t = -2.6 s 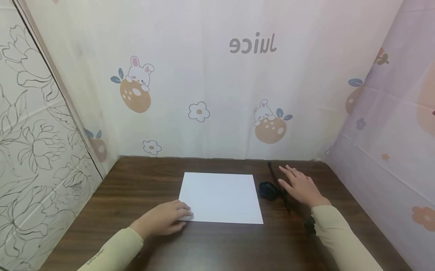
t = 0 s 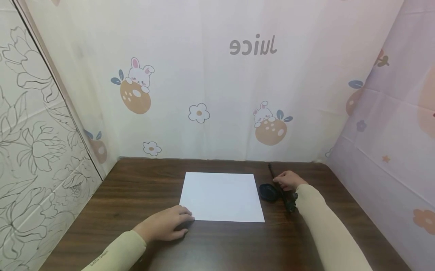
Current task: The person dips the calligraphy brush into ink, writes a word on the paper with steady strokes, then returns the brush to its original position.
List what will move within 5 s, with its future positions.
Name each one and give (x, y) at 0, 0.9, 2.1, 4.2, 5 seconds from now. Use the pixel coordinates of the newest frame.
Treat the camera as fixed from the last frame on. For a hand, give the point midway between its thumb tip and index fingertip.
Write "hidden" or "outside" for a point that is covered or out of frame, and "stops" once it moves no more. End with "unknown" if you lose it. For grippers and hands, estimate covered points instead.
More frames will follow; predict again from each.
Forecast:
black calligraphy brush: (279, 187) (279, 186) (281, 167) (281, 160) (278, 162)
right hand: (284, 182) (284, 181) (288, 160) (289, 156) (286, 159)

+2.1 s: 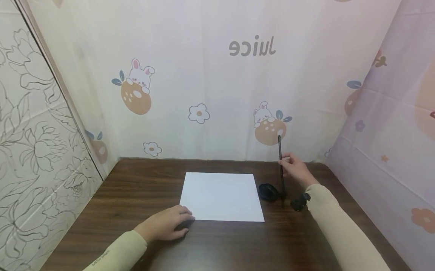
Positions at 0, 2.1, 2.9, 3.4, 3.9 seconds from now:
black calligraphy brush: (281, 166) (280, 160) (277, 162) (283, 161) (288, 161)
right hand: (288, 160) (288, 156) (285, 158) (292, 156) (299, 155)

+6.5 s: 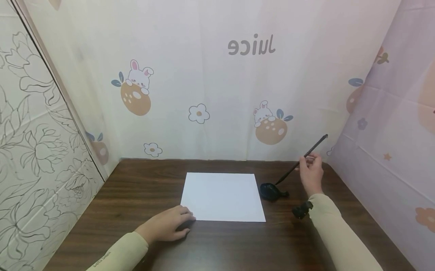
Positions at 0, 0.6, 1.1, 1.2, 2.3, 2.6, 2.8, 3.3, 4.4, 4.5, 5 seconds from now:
black calligraphy brush: (301, 160) (302, 155) (295, 151) (291, 150) (251, 145) (239, 145) (231, 145) (215, 151) (197, 156) stops
right hand: (314, 155) (313, 150) (305, 146) (301, 146) (259, 142) (246, 142) (237, 143) (221, 148) (202, 154) stops

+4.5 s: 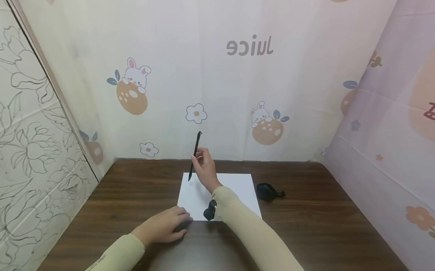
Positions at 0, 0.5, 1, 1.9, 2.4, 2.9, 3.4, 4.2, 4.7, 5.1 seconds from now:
black calligraphy brush: (194, 157) (193, 157) (193, 158) (192, 160) (192, 160) (192, 161) (192, 162) (192, 164) (191, 166) (191, 167)
right hand: (199, 155) (198, 155) (198, 156) (197, 158) (197, 159) (197, 159) (197, 160) (197, 161) stops

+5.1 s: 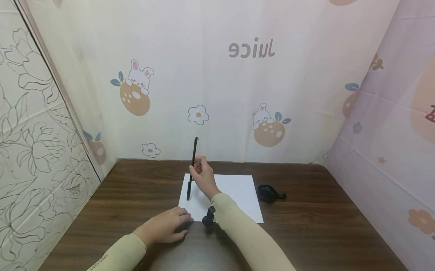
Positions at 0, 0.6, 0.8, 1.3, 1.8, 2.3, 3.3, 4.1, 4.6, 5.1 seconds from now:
black calligraphy brush: (192, 168) (195, 165) (198, 160) (200, 158) (199, 159) (199, 160) (199, 161) (199, 163) stops
right hand: (197, 164) (200, 159) (203, 157) (206, 155) (205, 156) (204, 158) (204, 159) stops

